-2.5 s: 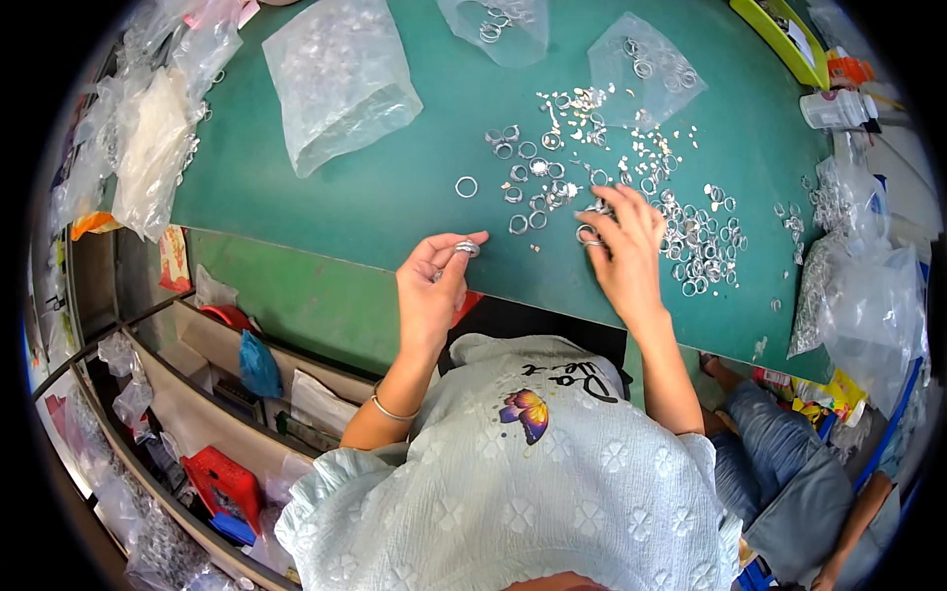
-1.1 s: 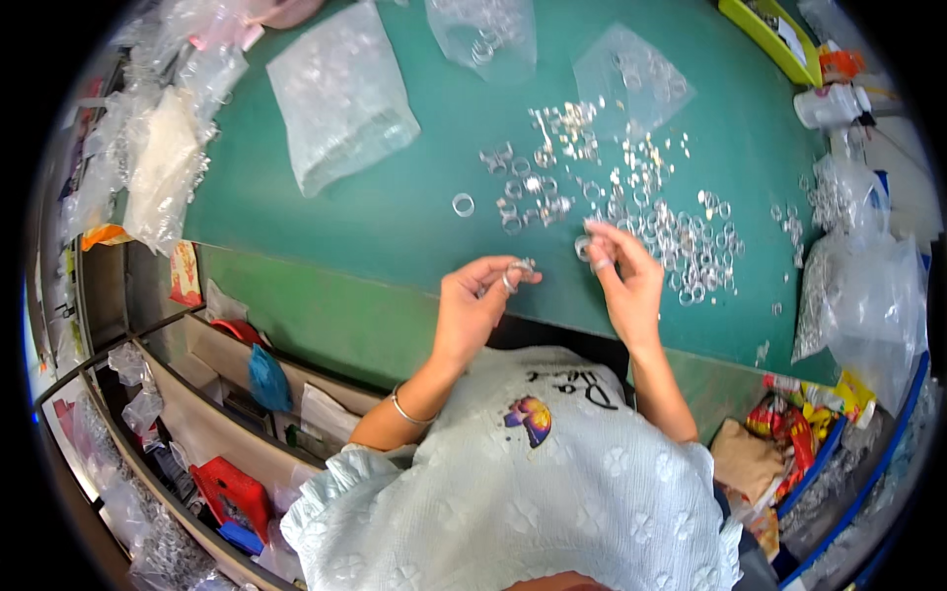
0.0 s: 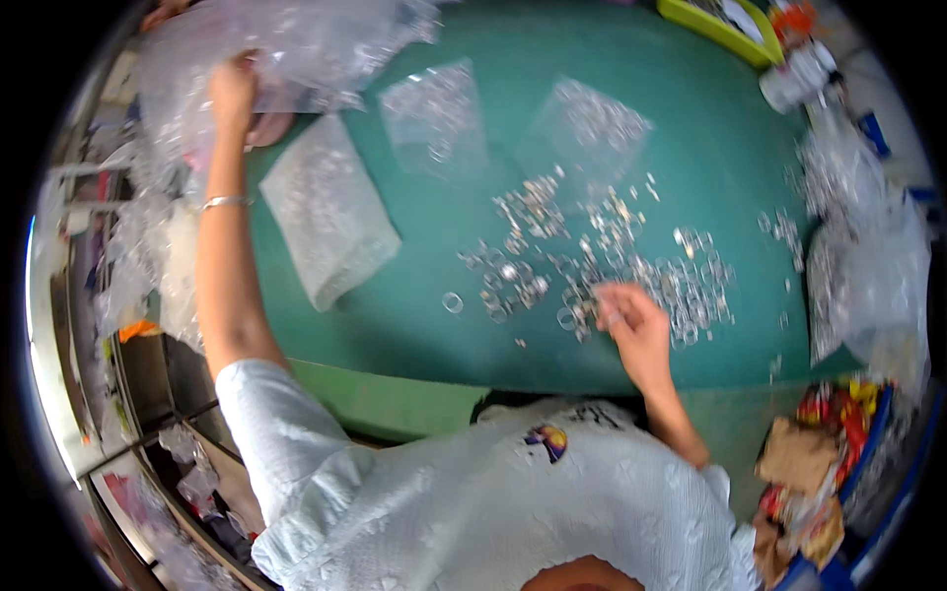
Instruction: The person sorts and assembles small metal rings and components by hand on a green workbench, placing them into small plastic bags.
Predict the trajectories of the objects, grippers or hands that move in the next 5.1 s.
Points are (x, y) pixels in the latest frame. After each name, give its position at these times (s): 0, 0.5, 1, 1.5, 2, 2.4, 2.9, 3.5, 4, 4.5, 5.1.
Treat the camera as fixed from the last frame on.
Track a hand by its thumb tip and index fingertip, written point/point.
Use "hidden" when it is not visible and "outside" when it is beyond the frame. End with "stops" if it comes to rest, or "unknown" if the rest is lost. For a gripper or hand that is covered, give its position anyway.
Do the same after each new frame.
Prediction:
large clear plastic bag: (303, 47) (324, 26) stops
handful of silver rings: hidden (552, 347) (539, 324) (570, 373) (578, 374) (577, 394) hidden hidden hidden hidden (614, 313)
left hand: (244, 71)/(254, 58) (586, 345)/(588, 326) (565, 309)/(566, 290) (582, 346)/(600, 355) (595, 344)/(611, 341) (605, 366)/(618, 373) (627, 342)/(645, 327) (648, 317)/(653, 313) (647, 316)/(645, 308) (639, 330)/(639, 314) (639, 317)/(636, 313)
right hand: (602, 306)/(596, 293) (608, 336)/(602, 320) (621, 350)/(625, 350) (636, 324)/(634, 313) (647, 335)/(648, 329) (684, 336)/(701, 318) (697, 326)/(711, 301) (679, 323)/(686, 309) (703, 321)/(711, 312) (707, 316)/(716, 307) (715, 316)/(723, 305)

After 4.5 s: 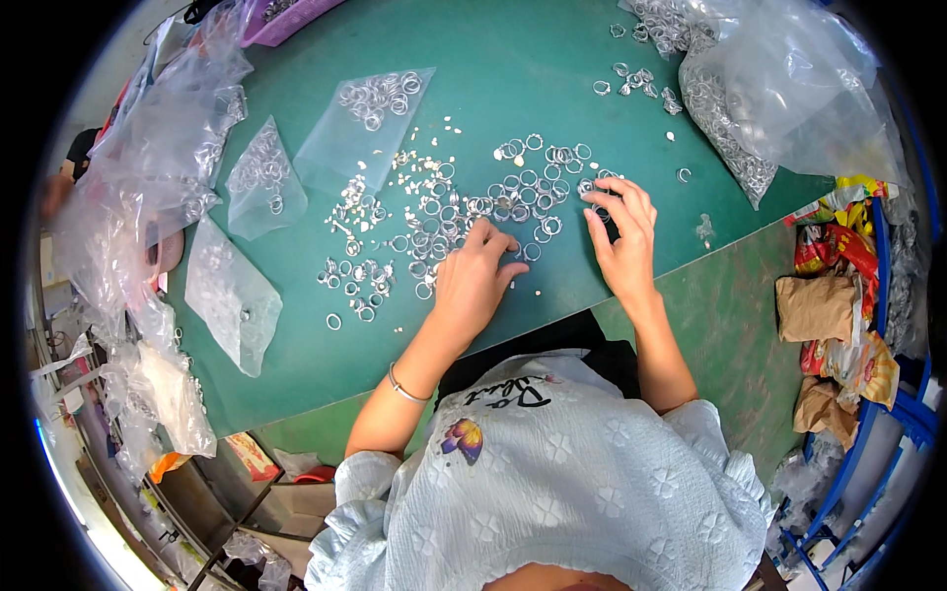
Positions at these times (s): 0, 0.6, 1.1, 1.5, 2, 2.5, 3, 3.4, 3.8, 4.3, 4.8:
pile of loose silver rings: (488, 205) (488, 205) (488, 205) (519, 198) (520, 215) (520, 215) (520, 215) (520, 215) (520, 215) (486, 221) (491, 215)
left hand: (518, 263)/(508, 248) (499, 251)/(494, 249) outside (508, 199)/(518, 179) (496, 242)/(501, 226) (502, 255)/(509, 239) (496, 204)/(493, 183) (505, 198)/(499, 189) (485, 204)/(499, 190) (474, 272)/(498, 268) (430, 270)/(475, 251)
right hand: (588, 214)/(589, 200) (600, 210)/(600, 194) (598, 205)/(601, 190) (542, 239)/(548, 196) (567, 174)/(565, 159) (566, 198)/(566, 182) (575, 194)/(574, 175) (648, 190)/(647, 174) (619, 203)/(621, 194) (542, 236)/(539, 203) (497, 248)/(470, 214)

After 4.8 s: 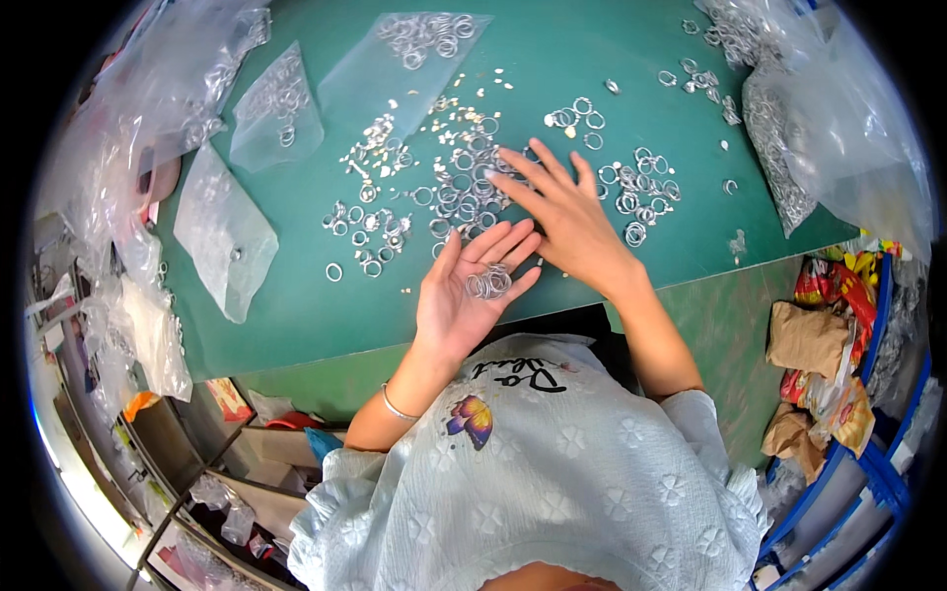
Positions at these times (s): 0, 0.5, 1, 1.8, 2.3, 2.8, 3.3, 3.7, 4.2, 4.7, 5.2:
small clear plastic bag of rings: (402, 68) (402, 68) (402, 68) (402, 68) (402, 68) (402, 68) (411, 42) (406, 51) stops
handful of silver rings: (488, 282) (476, 305) hidden hidden hidden hidden hidden hidden hidden hidden hidden
left hand: (453, 232)/(507, 220) (480, 268)/(505, 276) (472, 281)/(494, 275) (408, 278)/(383, 252) (379, 284)/(361, 267) (369, 245)/(359, 224) (375, 225)/(372, 213) (380, 219)/(376, 205) (379, 155)/(369, 147) (359, 194)/(371, 197) (372, 208)/(382, 211)
right hand: (527, 219)/(506, 178) (489, 252)/(466, 217) (467, 234)/(446, 195) (468, 235)/(448, 187) (432, 258)/(410, 225) (430, 208)/(409, 185) (405, 125)/(388, 109) (423, 121)/(410, 107) (410, 132)/(395, 117) (416, 151)/(414, 140) (360, 164)/(360, 154)

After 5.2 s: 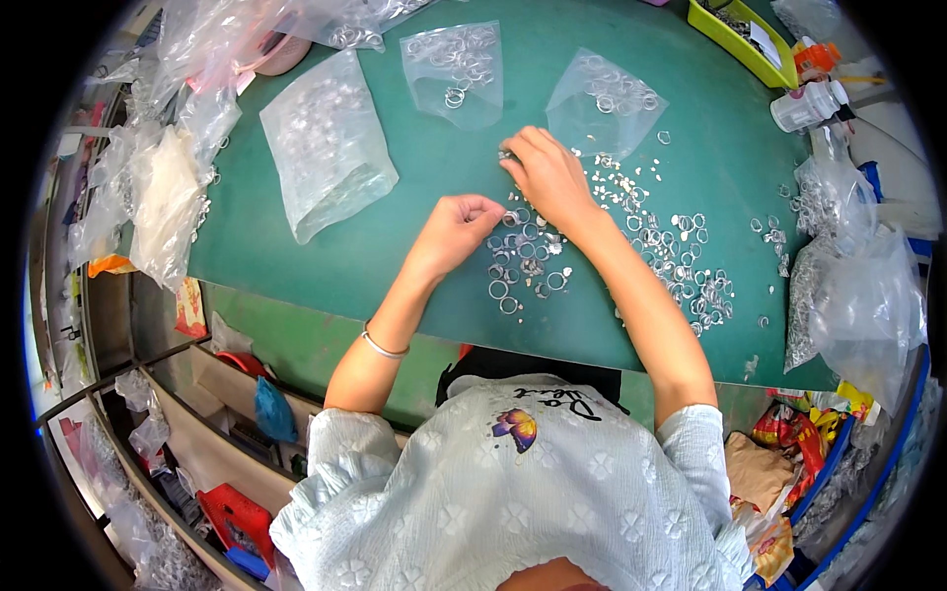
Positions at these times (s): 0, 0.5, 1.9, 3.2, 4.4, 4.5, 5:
handful of silver rings: hidden (482, 230) (437, 313) (494, 267) (515, 209) (530, 196) hidden
left hand: (503, 210)/(506, 217) (505, 222)/(504, 219) (448, 280)/(454, 271) (460, 230)/(503, 201) (504, 182)/(527, 176) (518, 173)/(541, 169) (563, 180)/(559, 135)
right hand: (508, 166)/(513, 157) (510, 163)/(506, 158) (613, 236)/(592, 255) (631, 281)/(617, 253) (645, 302)/(637, 282) (645, 304)/(637, 282) (691, 321)/(710, 298)

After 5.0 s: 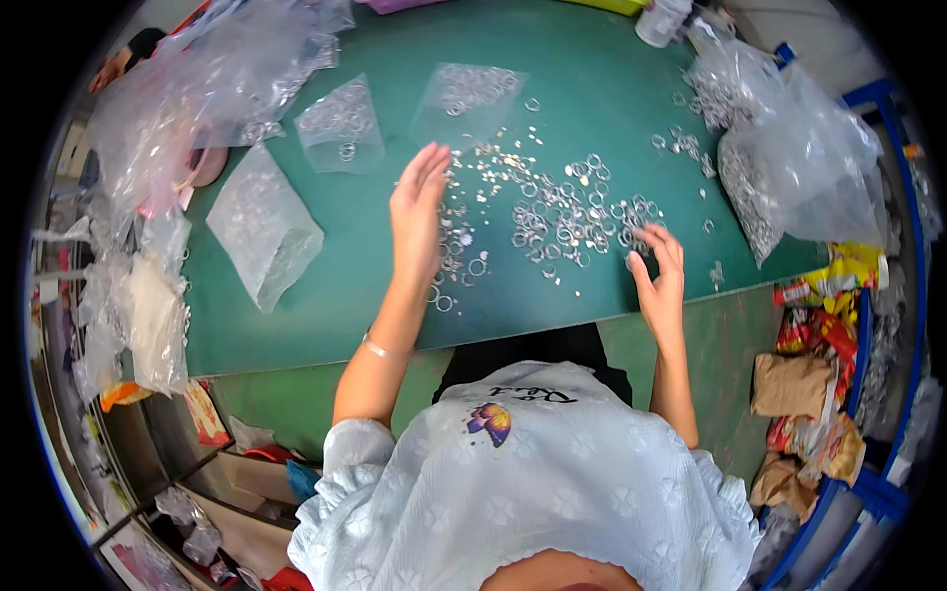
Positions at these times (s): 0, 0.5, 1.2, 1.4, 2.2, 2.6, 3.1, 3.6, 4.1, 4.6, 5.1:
pile of loose silver rings: (577, 216) (571, 211) (547, 221) (534, 228) (517, 227) (521, 233) (538, 235) stops
left hand: (446, 180)/(434, 146) (470, 269)/(465, 230) (454, 238)/(437, 205) (446, 209)/(430, 182) (448, 208)/(451, 189) (486, 237)/(496, 208) (489, 281)/(502, 253) (500, 295)/(498, 256) (484, 304)/(470, 267) (468, 283)/(465, 257) (480, 257)/(483, 238)
right hand: (629, 256)/(639, 227) (532, 287)/(554, 238) (603, 240)/(613, 203) (599, 185)/(602, 152) (557, 209)/(533, 188) (547, 247)/(532, 211) (576, 290)/(572, 255) (332, 516)/(309, 480) (494, 514)/(486, 478) (588, 245)/(587, 231) (650, 233)/(640, 214)

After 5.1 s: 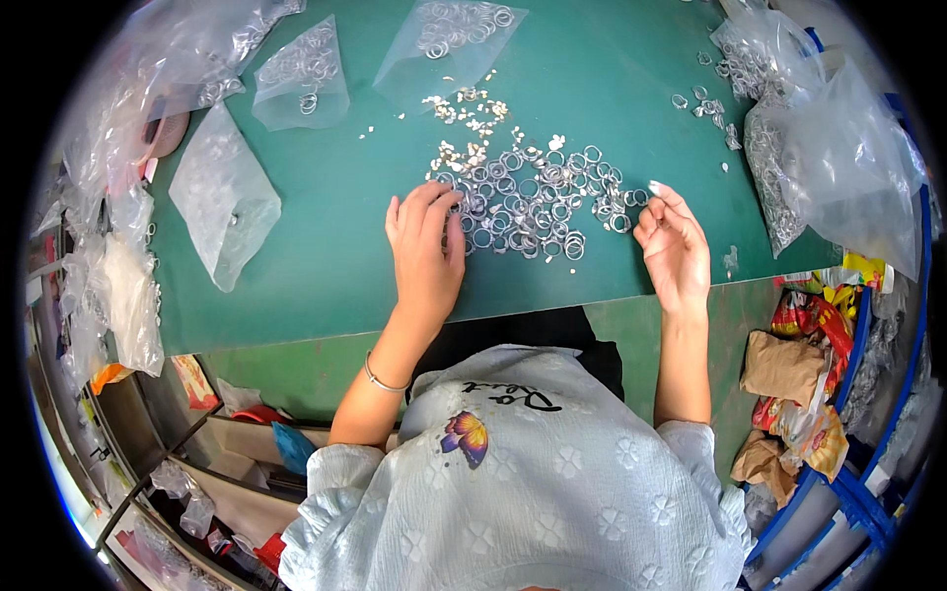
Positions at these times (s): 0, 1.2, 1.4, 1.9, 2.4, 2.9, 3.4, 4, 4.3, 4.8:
silver ring: (639, 197) (542, 252) hidden hidden hidden hidden hidden hidden hidden hidden
silver ring: hidden hidden hidden hidden (480, 238) (479, 242) (482, 268) (493, 279) (498, 272) hidden
silver ring: hidden hidden hidden (508, 253) (508, 253) (506, 258) (481, 264) (487, 249) (486, 270) (519, 219)
left hand: (460, 221)/(465, 199) (529, 258)/(536, 238) (434, 121)/(442, 116) (478, 242)/(490, 221) (474, 264)/(469, 240) (477, 257)/(472, 229) (482, 283)/(476, 253) (479, 276)/(489, 263) (489, 271)/(495, 255) (418, 285)/(407, 266)
right hand: (664, 207)/(655, 184) (554, 247)/(549, 239) (572, 235)/(561, 229) (535, 234)/(534, 222) (513, 242)/(512, 224) (527, 259)/(531, 245) (498, 271)/(493, 260) (503, 252)/(500, 246) (505, 261)/(503, 258) (544, 228)/(547, 214)

